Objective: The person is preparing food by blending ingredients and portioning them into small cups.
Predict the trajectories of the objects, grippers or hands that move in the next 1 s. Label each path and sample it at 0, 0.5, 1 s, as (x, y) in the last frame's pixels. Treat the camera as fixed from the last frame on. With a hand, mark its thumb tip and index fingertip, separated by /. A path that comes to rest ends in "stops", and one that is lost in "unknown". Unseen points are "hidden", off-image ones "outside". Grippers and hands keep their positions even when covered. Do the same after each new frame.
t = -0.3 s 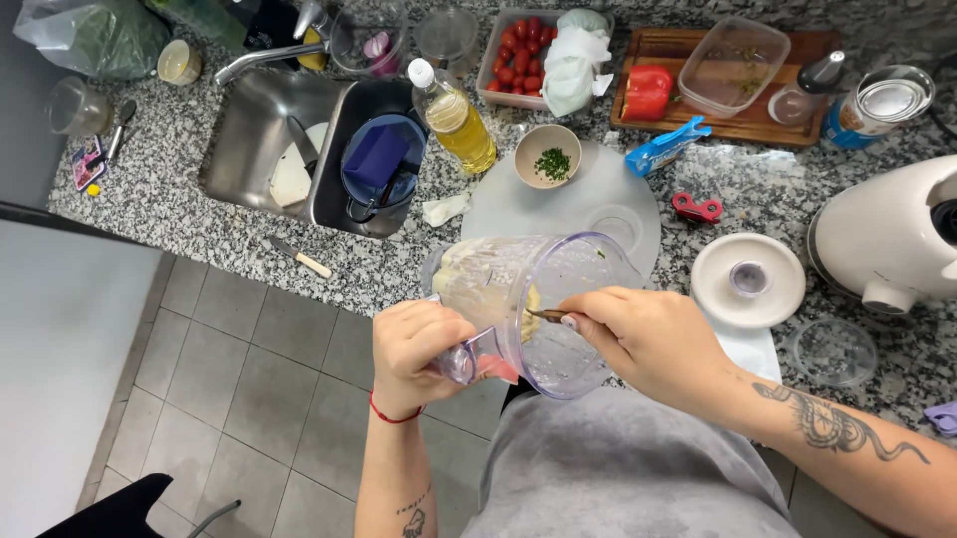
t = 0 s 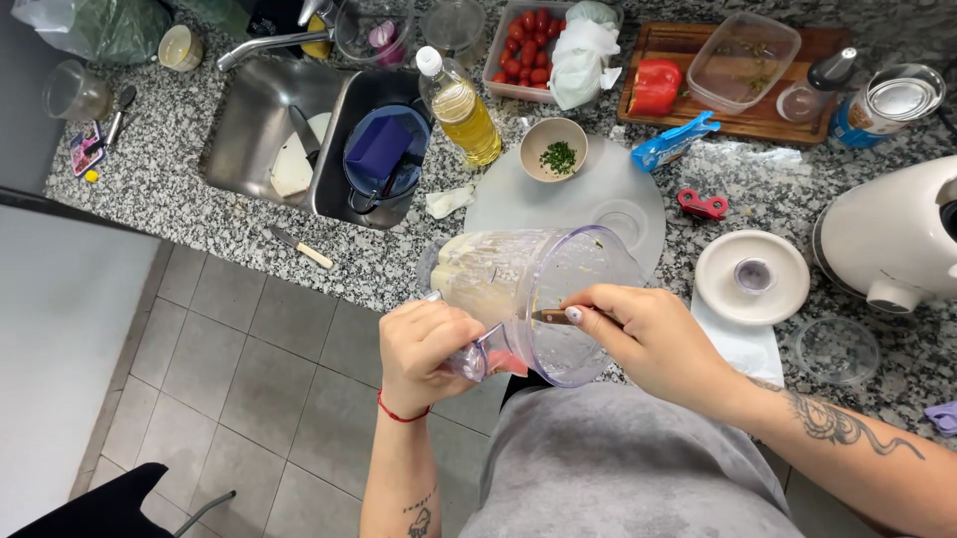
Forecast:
wooden-handled spoon: (544, 315) (560, 297) (552, 289)
left hand: (521, 364)/(478, 334) (512, 360)/(457, 344) (507, 370)/(457, 354)
right hand: (576, 316)/(569, 309) (612, 297)/(590, 292) (604, 317)/(586, 283)

